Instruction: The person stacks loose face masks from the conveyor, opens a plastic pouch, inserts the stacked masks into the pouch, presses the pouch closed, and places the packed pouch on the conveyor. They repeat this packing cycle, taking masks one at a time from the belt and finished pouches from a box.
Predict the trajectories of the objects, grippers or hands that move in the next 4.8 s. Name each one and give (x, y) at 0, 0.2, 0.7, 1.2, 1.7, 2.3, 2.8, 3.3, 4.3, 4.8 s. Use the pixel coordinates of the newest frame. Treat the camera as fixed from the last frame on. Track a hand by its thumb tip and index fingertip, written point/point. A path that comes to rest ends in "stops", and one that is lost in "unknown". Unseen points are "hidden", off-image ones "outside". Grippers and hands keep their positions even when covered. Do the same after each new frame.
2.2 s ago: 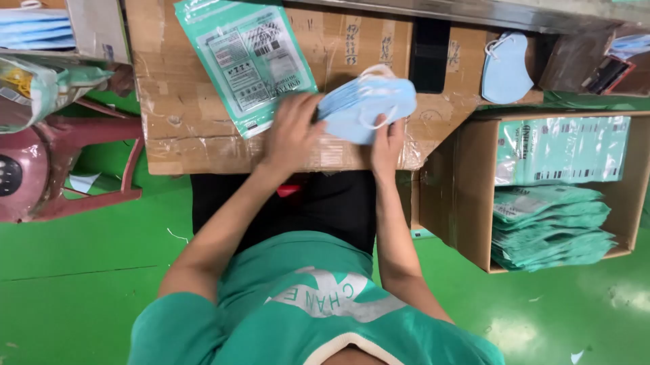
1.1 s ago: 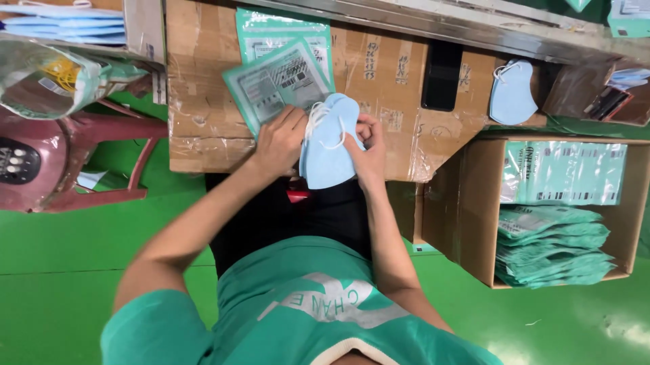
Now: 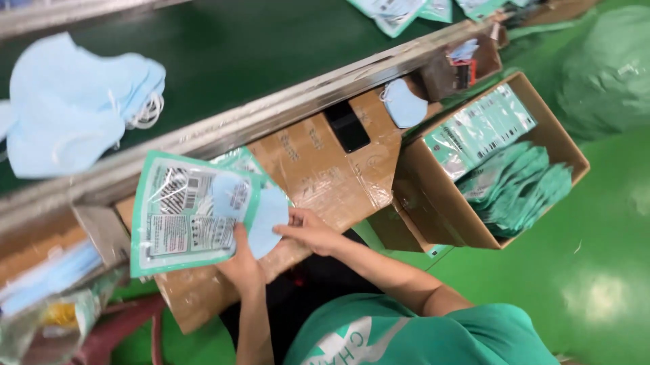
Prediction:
stack of light blue face masks: (254, 211) (252, 186) (296, 223) (319, 225) (310, 240) (362, 19) (362, 19) hidden hidden hidden
green printed plastic pouch: (193, 215) (250, 194) (304, 222) (329, 217) (323, 230) (345, 23) (345, 23) hidden hidden hidden
stack of light blue face masks: (79, 103) (79, 103) (79, 103) (79, 103) (79, 103) (57, 122) (277, 187) (299, 199) (290, 209) (306, 211)
left hand: (247, 224)/(229, 216) (283, 226)/(278, 216) (297, 220)/(292, 204) (255, 222)/(250, 215) (273, 236)/(272, 233) (121, 111)/(74, 78) (313, 186)/(317, 174) (273, 213)/(244, 192) (300, 225)/(262, 183) (320, 228)/(287, 190)
right hand: (277, 228)/(268, 218) (287, 211)/(280, 209) (302, 223)/(301, 210) (321, 178)/(320, 178) (289, 223)/(288, 218) (342, 121)/(334, 110) (315, 176)/(311, 157) (331, 201)/(328, 190) (319, 212)/(319, 186) (313, 224)/(322, 172)

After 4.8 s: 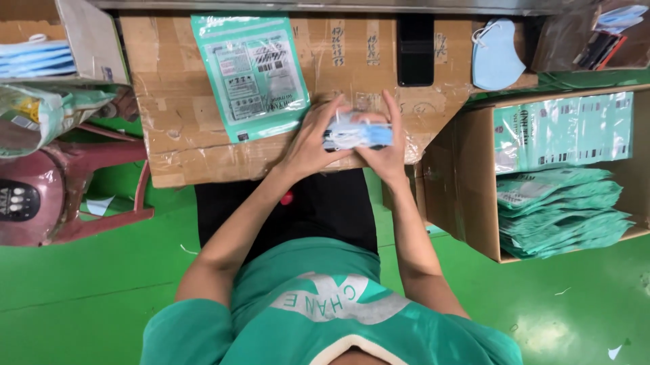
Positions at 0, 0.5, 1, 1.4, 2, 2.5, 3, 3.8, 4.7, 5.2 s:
stack of light blue face masks: (357, 134) (354, 113) (292, 129) (299, 148) (294, 130) (309, 64) (335, 131) (341, 177) hidden hidden
green printed plastic pouch: (252, 75) (252, 75) (239, 59) (263, 78) (258, 63) (302, 71) (313, 133) (314, 159) hidden hidden
green printed plastic pouch: hidden hidden hidden (271, 84) (271, 84) (271, 84) (271, 84) (271, 84) (277, 90) (252, 65)
left hand: (350, 154)/(339, 94) (336, 140)/(322, 103) (268, 117)/(273, 106) (283, 105)/(281, 102) (295, 125)/(284, 106) (326, 141)/(327, 127) (306, 135)/(305, 124) (278, 135)/(279, 126) (236, 144)/(217, 123) (229, 108)/(191, 76)
right hand: (346, 147)/(388, 94) (375, 121)/(378, 104) (314, 119)/(314, 105) (322, 127)/(326, 119) (323, 100)/(344, 76) (335, 110)/(335, 103) (326, 140)/(331, 130) (334, 117)/(330, 111) (314, 113)/(320, 90) (282, 81)/(295, 41)

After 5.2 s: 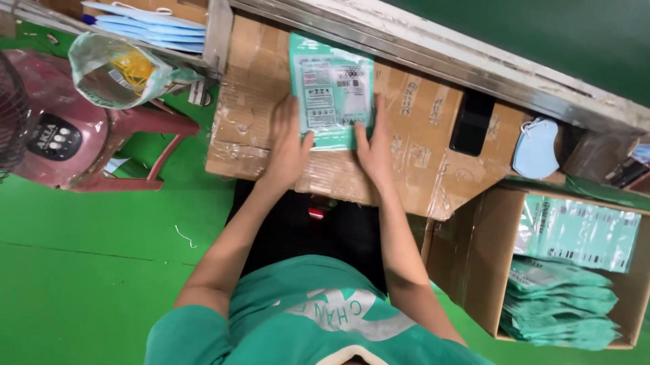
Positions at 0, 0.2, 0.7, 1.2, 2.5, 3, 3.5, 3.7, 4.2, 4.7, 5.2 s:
stack of light blue face masks: hidden hidden outside (422, 43) (411, 153) (357, 142) (355, 158) (378, 146) (391, 140) (368, 113) (433, 175)
green printed plastic pouch: (333, 99) (335, 100) (332, 98) (332, 98) (332, 98) (324, 80) (336, 96) (366, 84) (374, 97) (363, 116) (382, 160)
left hand: (308, 131)/(289, 95) (313, 97)/(299, 52) outside (397, 51)/(416, 37) (371, 158)/(374, 132) (327, 142)/(341, 128) (344, 129)/(344, 126) (370, 149)/(372, 145) (366, 145)/(357, 129) (371, 217)/(373, 213) (338, 151)/(343, 143)
right hand: (360, 122)/(385, 94) (373, 131)/(392, 107) (378, 129)/(378, 116) (440, 136)/(474, 111) (413, 163)/(422, 149) (374, 142)/(374, 127) (370, 152)/(369, 145) (384, 145)/(397, 139) (397, 142)/(419, 131) (383, 157)/(379, 151) (414, 167)/(447, 153)

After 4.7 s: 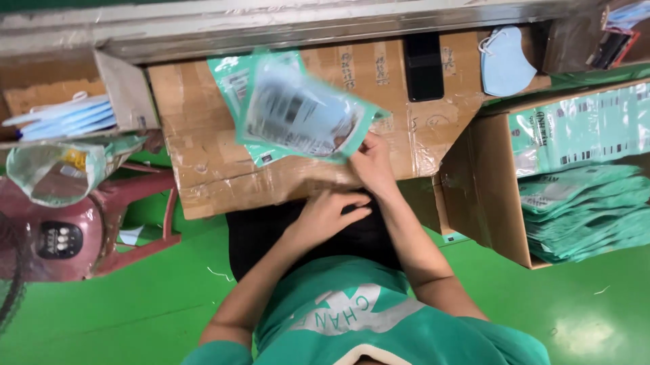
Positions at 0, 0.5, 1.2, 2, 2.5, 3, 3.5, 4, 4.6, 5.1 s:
stack of light blue face masks: (297, 109) (322, 158) (327, 180) (325, 192) (296, 178) (363, 117) hidden hidden hidden hidden
green printed plastic pouch: (303, 109) (324, 150) (329, 175) (327, 189) (296, 172) (372, 108) hidden hidden hidden hidden
green printed plastic pouch: (236, 91) (236, 91) (236, 91) (236, 91) (236, 91) (236, 91) (256, 83) (257, 89) (262, 93) (266, 90)
left hand: (357, 198)/(359, 193) (284, 158)/(284, 149) (299, 150)/(297, 148) (323, 174)/(323, 168) (258, 148)/(259, 148) (265, 119)/(274, 113) (260, 127)/(223, 101) (265, 134)/(229, 109) (259, 133)/(233, 110) (266, 135)/(238, 106)
right hand: (343, 137)/(338, 133) (364, 141)/(388, 113) (353, 144)/(351, 142) (331, 177)/(336, 172) (337, 172)/(343, 163) (388, 128)/(392, 96) (333, 101)/(343, 71) (308, 131)/(321, 92) (311, 128)/(326, 90) (311, 126)/(325, 90)

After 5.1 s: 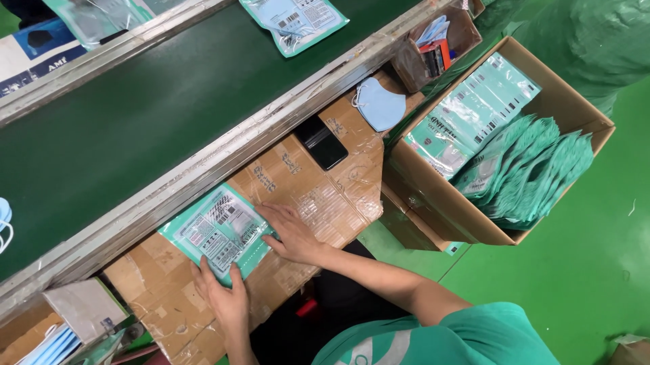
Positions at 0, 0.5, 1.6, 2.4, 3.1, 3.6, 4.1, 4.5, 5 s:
stack of light blue face masks: (5, 219) (5, 219) (30, 167) (276, 220) (274, 230) (283, 233) (302, 210) (243, 245) (247, 243)
green printed plastic pouch: (218, 231) (216, 231) (203, 236) (203, 236) (203, 236) (203, 236) (199, 236) (191, 216) (199, 219)
left hand: (234, 266)/(201, 257) (235, 266)/(195, 257) (75, 157)/(61, 150) (289, 248)/(246, 210) (303, 249)/(261, 217) (302, 247)/(265, 216) (246, 266)/(241, 252) (234, 247)/(231, 231) (242, 239)/(238, 239)
right hand: (263, 238)/(258, 207) (262, 237)/(256, 206) (263, 227)/(256, 212) (293, 249)/(287, 185) (287, 255)/(292, 188) (299, 248)/(301, 194) (329, 203)/(328, 189) (263, 226)/(262, 212) (260, 228)/(264, 215)

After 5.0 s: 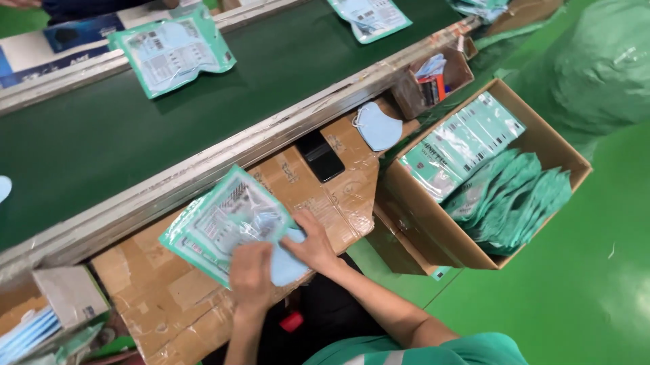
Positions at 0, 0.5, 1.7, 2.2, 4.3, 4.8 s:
stack of light blue face masks: (279, 248) (284, 236) (293, 264) (281, 280) hidden hidden
green printed plastic pouch: (234, 223) (241, 224) (285, 258) (277, 275) hidden hidden
left hand: (268, 247)/(264, 246) (272, 246)/(260, 238) (258, 258)/(249, 248) (248, 265)/(246, 259) unknown
right hand: (282, 239)/(286, 226) (288, 227)/(296, 206) (316, 217)/(310, 211) (296, 242)/(298, 242) (336, 173)/(329, 173) (314, 212)/(307, 215)

